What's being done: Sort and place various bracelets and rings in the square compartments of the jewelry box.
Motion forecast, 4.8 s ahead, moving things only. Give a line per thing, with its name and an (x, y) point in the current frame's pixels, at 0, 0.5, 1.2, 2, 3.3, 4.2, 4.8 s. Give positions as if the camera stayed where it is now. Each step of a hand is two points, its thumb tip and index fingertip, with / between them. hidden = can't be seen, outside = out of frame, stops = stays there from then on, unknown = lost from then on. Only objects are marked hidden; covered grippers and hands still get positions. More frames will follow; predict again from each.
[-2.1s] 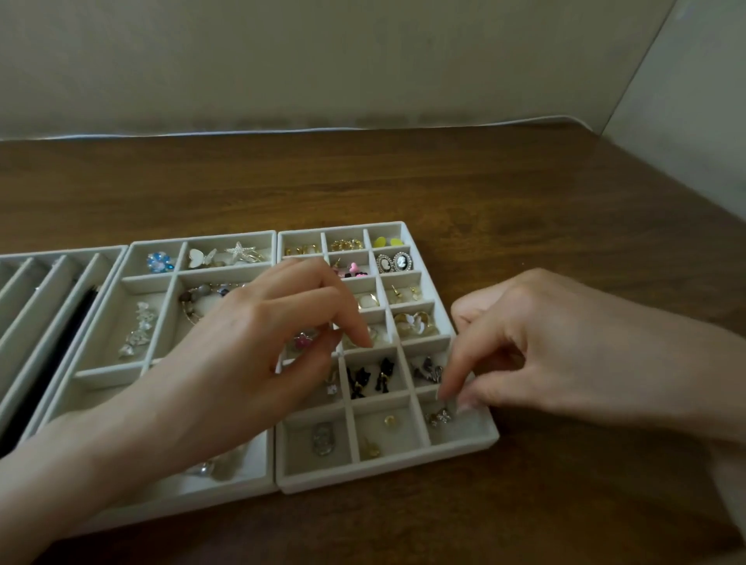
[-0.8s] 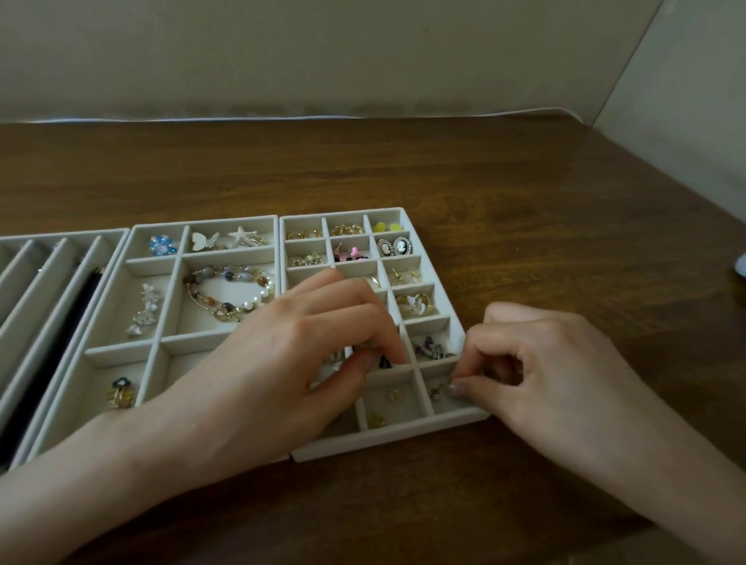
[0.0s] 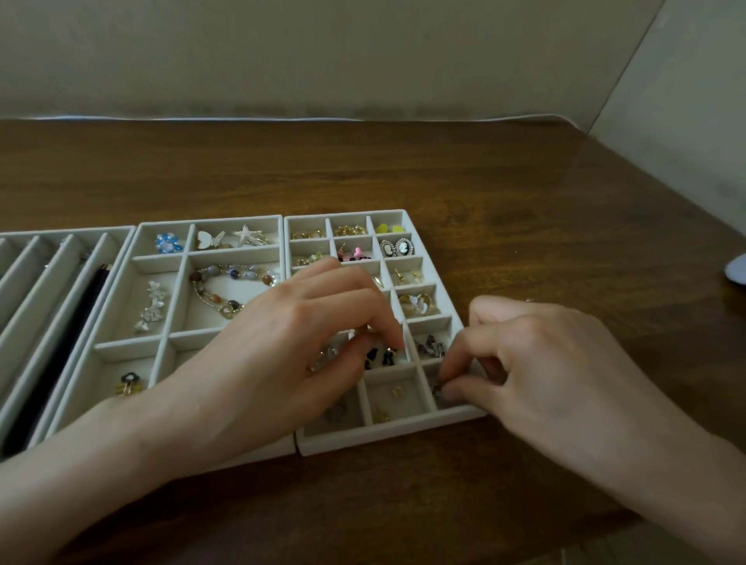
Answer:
small gold stud earring: (397, 391) (397, 391) (397, 391) (398, 380) (400, 352) (393, 408) (393, 408)
left hand: (376, 335)/(407, 346) (374, 333)/(405, 342) (370, 328)/(403, 338) (355, 318)/(378, 336) (388, 343)/(399, 322) (353, 295)/(368, 293) (353, 293)/(367, 292)
right hand: (415, 380)/(415, 367) (422, 385)/(414, 377) (463, 425)/(449, 402) (386, 388)/(384, 386) (394, 360)/(386, 348) (405, 367)/(385, 382) (382, 390)/(351, 396)

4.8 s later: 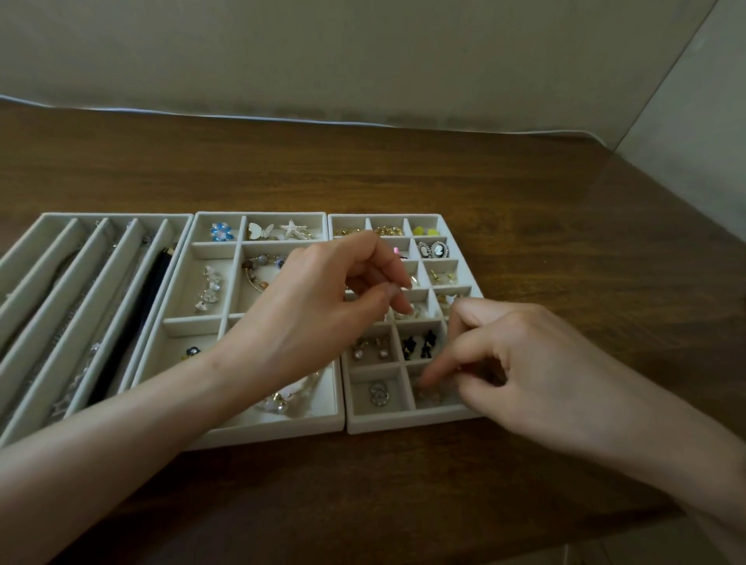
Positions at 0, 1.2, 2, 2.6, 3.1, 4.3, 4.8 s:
small silver hoop: (379, 390) (379, 390) (364, 396) (366, 399) (376, 402) hidden (381, 390)
small silver hoop: (379, 398) (379, 398) (379, 398) (379, 398) (379, 398) (365, 399) (363, 393)
left hand: (402, 288)/(417, 287) (397, 281)/(413, 277) (373, 264)/(392, 262) (380, 265)/(394, 265) (380, 267)/(395, 266) (381, 264)/(396, 263) (379, 259)/(395, 260)
right hand: (425, 378)/(396, 382) (410, 376)/(397, 365) (377, 372)/(329, 384) (398, 374)/(368, 397) (388, 377)/(346, 394) (384, 374)/(342, 389) (396, 362)/(355, 376)

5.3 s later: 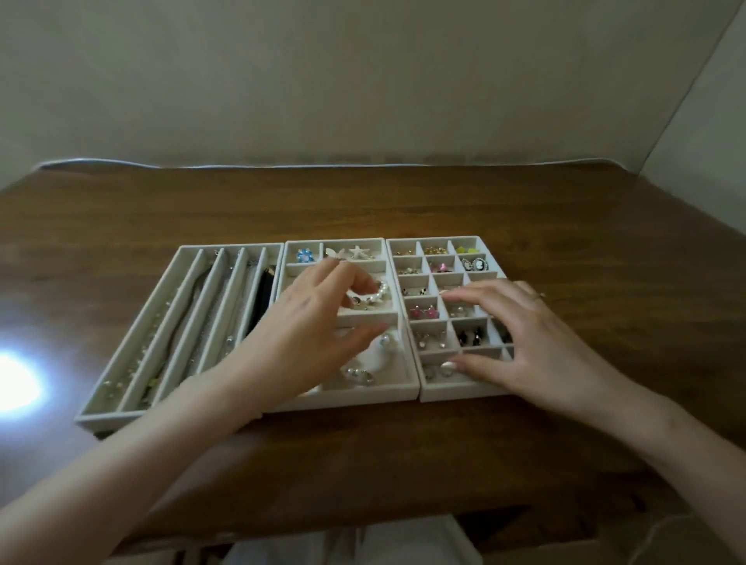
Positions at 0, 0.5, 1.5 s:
white jewelry tray with small square compartments: (458, 309) (452, 311) (444, 263)
white six-compartment bracelet tray: (338, 315) (338, 315) (339, 268)
white necklace tray with long slots: (200, 325) (219, 317) (242, 270)
left hand: (391, 326)/(383, 293) (188, 431)/(152, 356) (232, 335)/(172, 272)
right hand: (439, 363)/(428, 283) (447, 383)/(467, 301) (447, 326)/(498, 249)

